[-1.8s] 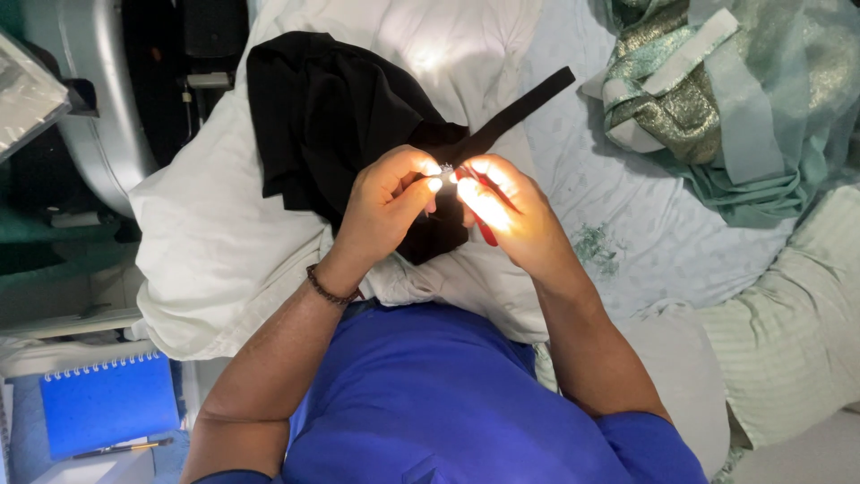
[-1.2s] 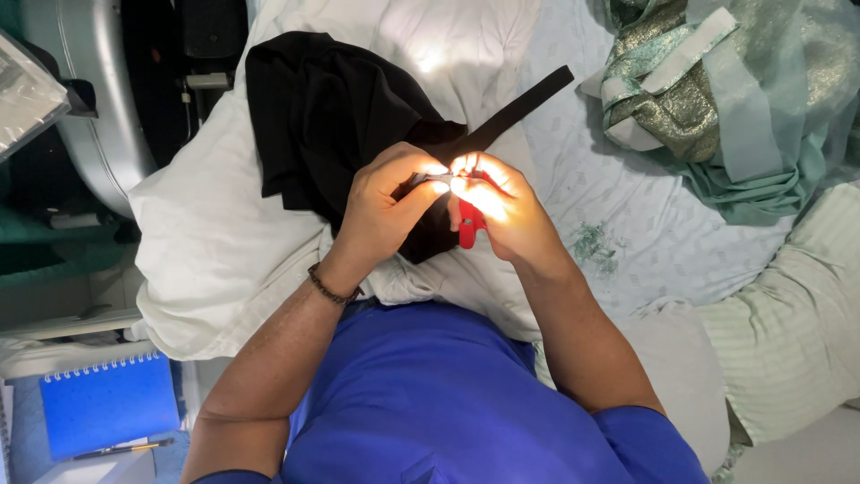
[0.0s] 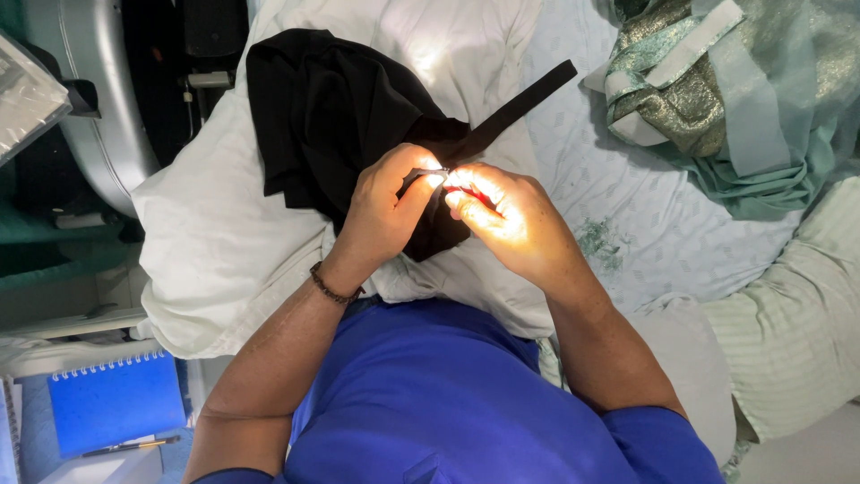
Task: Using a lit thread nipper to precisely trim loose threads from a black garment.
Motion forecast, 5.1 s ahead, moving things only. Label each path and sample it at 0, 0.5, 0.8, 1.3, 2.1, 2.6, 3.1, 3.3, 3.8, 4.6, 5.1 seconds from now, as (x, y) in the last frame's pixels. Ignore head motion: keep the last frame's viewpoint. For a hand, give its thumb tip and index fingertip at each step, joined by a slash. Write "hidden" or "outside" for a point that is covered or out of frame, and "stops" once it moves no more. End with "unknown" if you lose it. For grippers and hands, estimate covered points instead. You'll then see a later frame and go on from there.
red thread nipper: (474, 198) (473, 198) (472, 197) (465, 198) (462, 198) (459, 198) (463, 211) (463, 210) (470, 210) (472, 198) (471, 197)
right hand: (460, 193)/(450, 195) (461, 198)/(446, 195) (452, 194)/(445, 195) (444, 188)/(448, 199) (441, 185)/(448, 201) (433, 186)/(446, 202) (459, 179)/(452, 192) (451, 183)/(446, 201) stops

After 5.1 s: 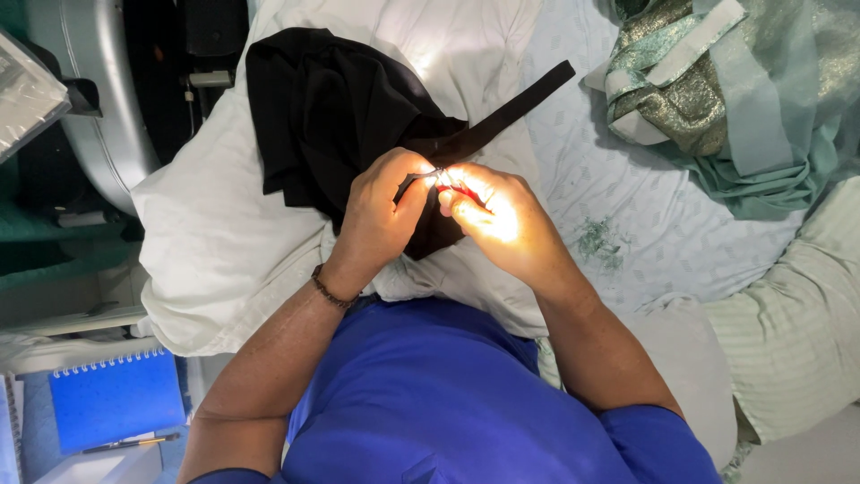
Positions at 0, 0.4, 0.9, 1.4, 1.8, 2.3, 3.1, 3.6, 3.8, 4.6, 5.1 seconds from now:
red thread nipper: (469, 196) (462, 200) (458, 200) (460, 201) (460, 203) (459, 204) (460, 205) (458, 204) (457, 203) (465, 204) (457, 219)
left hand: (426, 176)/(428, 173) (426, 177)/(426, 176) (420, 176)/(428, 178) (422, 178)/(431, 183) (424, 177)/(431, 182) (424, 180)/(433, 187) (420, 183)/(429, 189) stops
right hand: (448, 189)/(442, 200) (443, 189)/(441, 200) (438, 189)/(439, 202) (437, 194)/(443, 202) (435, 194)/(439, 197) (432, 194)/(438, 197) (435, 195)/(440, 199) (434, 193)/(435, 196) (433, 194)/(437, 196) (436, 198)/(444, 198) (452, 193)/(447, 210)

